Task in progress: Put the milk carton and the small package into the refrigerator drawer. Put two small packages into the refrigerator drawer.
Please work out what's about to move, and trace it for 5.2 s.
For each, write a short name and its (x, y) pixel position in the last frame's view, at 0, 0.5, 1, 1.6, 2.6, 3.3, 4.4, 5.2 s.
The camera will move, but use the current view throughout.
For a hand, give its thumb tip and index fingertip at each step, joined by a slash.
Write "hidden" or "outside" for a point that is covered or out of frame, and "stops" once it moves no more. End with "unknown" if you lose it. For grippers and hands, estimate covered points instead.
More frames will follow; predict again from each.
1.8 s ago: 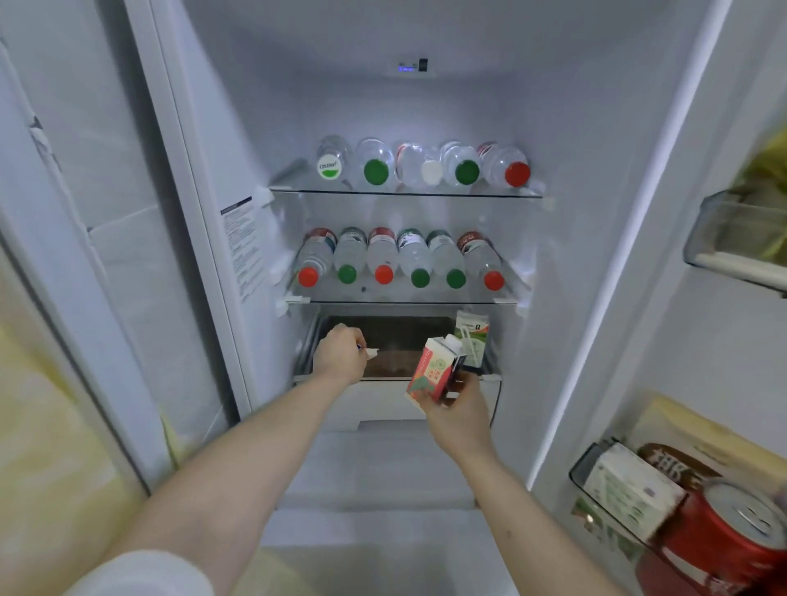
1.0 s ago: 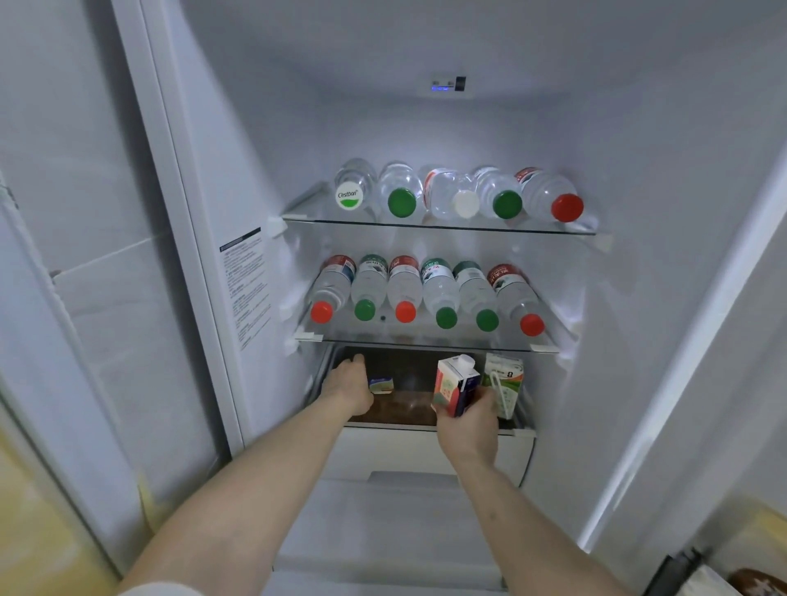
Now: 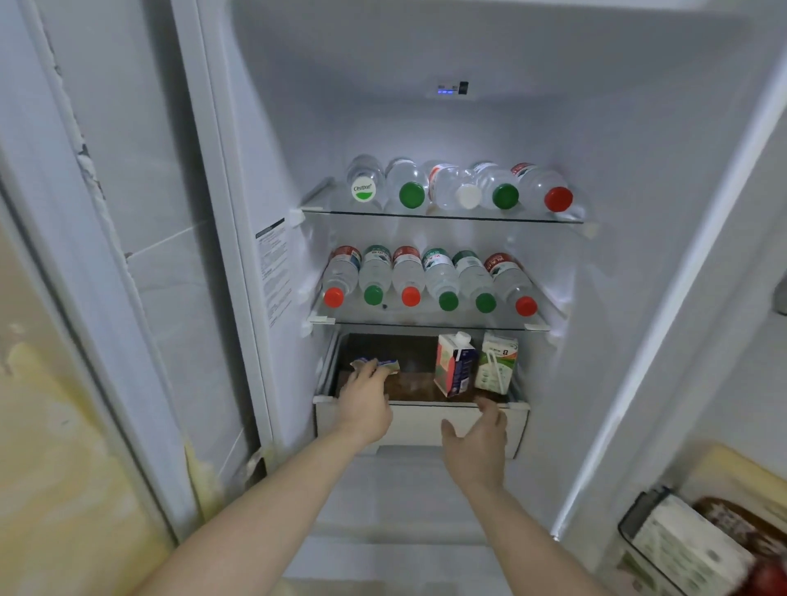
left hand: (381, 397)/(389, 367) (440, 410)/(447, 390) (447, 412)/(456, 392) (442, 436)/(455, 408) unknown
right hand: (443, 424)/(474, 404) (492, 530)/(506, 473) (538, 583)/(534, 520) outside/(559, 556) unknown

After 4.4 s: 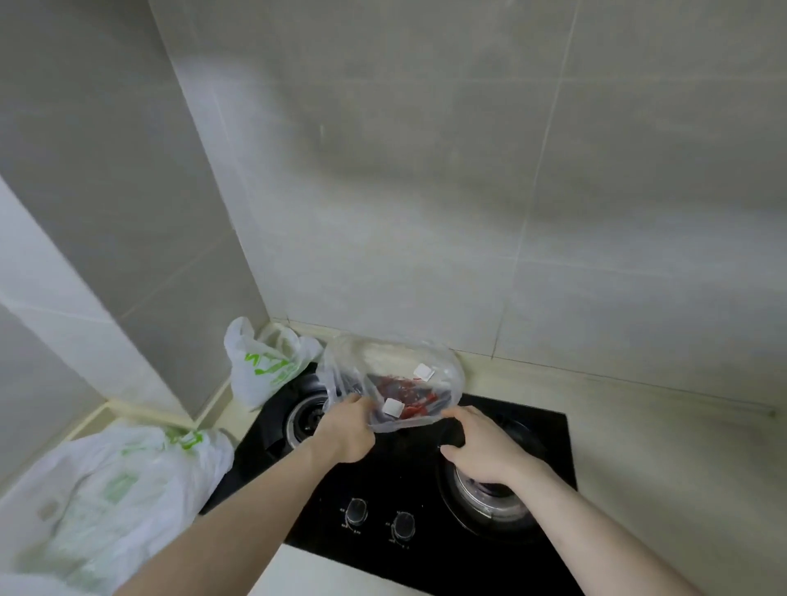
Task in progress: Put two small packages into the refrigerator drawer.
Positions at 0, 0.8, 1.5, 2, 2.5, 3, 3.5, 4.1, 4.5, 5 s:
small butter package: (392, 407) (392, 407) (396, 407) (388, 372) (381, 351) (373, 350) (358, 370) (320, 409) (260, 554) hidden
small butter package: (423, 371) (423, 371) (423, 371) (423, 369) (417, 376) (417, 368) (423, 393) (400, 416) (378, 473) outside
left hand: (361, 431)/(375, 415) (381, 398)/(388, 382) (385, 406)/(394, 397) (387, 375)/(391, 368) (381, 353)/(385, 343) (374, 355)/(376, 341) (359, 378)/(360, 366) (323, 420)/(322, 407) (269, 561)/(263, 544) unknown
right hand: (443, 444)/(441, 408) (443, 437)/(460, 405) (447, 428)/(456, 400) (434, 385)/(429, 367) (429, 382)/(425, 372) (418, 362)/(421, 351) (417, 389)/(425, 375) (385, 411)/(393, 393) (372, 479)/(368, 457) outside

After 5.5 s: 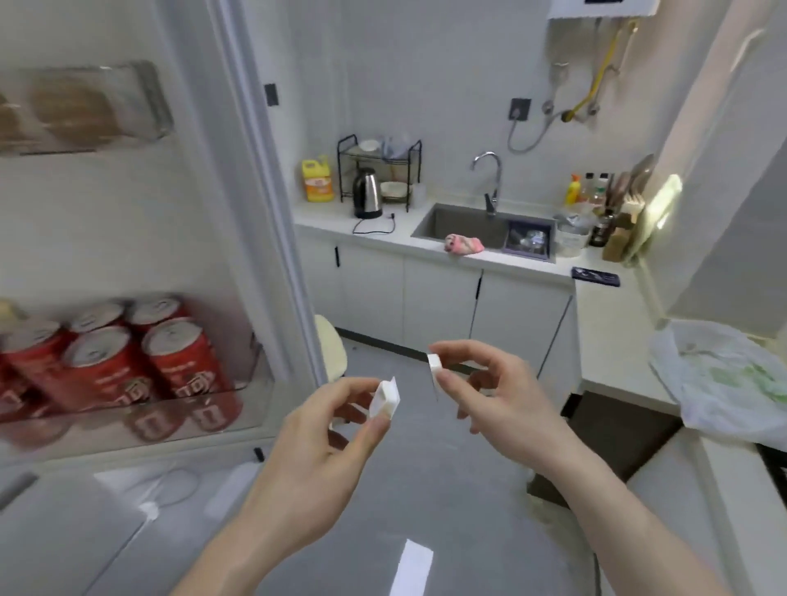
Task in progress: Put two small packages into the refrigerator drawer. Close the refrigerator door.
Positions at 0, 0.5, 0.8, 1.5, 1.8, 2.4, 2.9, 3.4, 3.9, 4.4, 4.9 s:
small butter package: (385, 398) outside outside outside outside outside outside outside stops
small butter package: (435, 370) (71, 409) outside outside outside outside outside outside stops
left hand: (389, 407)/(391, 394) outside outside outside outside outside outside outside outside outside outside
right hand: (440, 371)/(433, 351) (53, 410)/outside outside outside outside outside outside outside outside outside (148, 490)/(107, 451)

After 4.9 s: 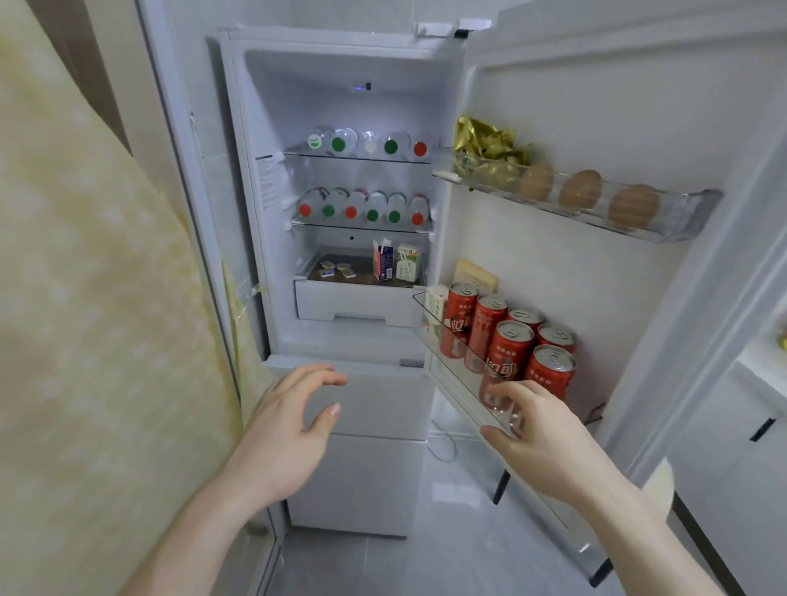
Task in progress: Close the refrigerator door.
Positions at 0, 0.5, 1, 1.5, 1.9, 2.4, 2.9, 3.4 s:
white refrigerator door: (559, 264) (559, 264) (478, 261) (402, 244) (396, 227) (365, 206) (367, 197) (374, 206)
left hand: (333, 402)/(348, 380) (361, 431)/(374, 404) (296, 397)/(309, 367) (215, 312)/(227, 284) (201, 265)/(215, 245) (207, 242)/(204, 216) (219, 241)/(194, 204) (257, 259)/(227, 218)
right hand: (481, 425)/(483, 388) (469, 452)/(458, 416) (346, 442)/(334, 405) (223, 450)/(202, 416) (248, 387)/(223, 366) (270, 324)/(257, 307) (347, 276)/(348, 228) (358, 276)/(362, 225)

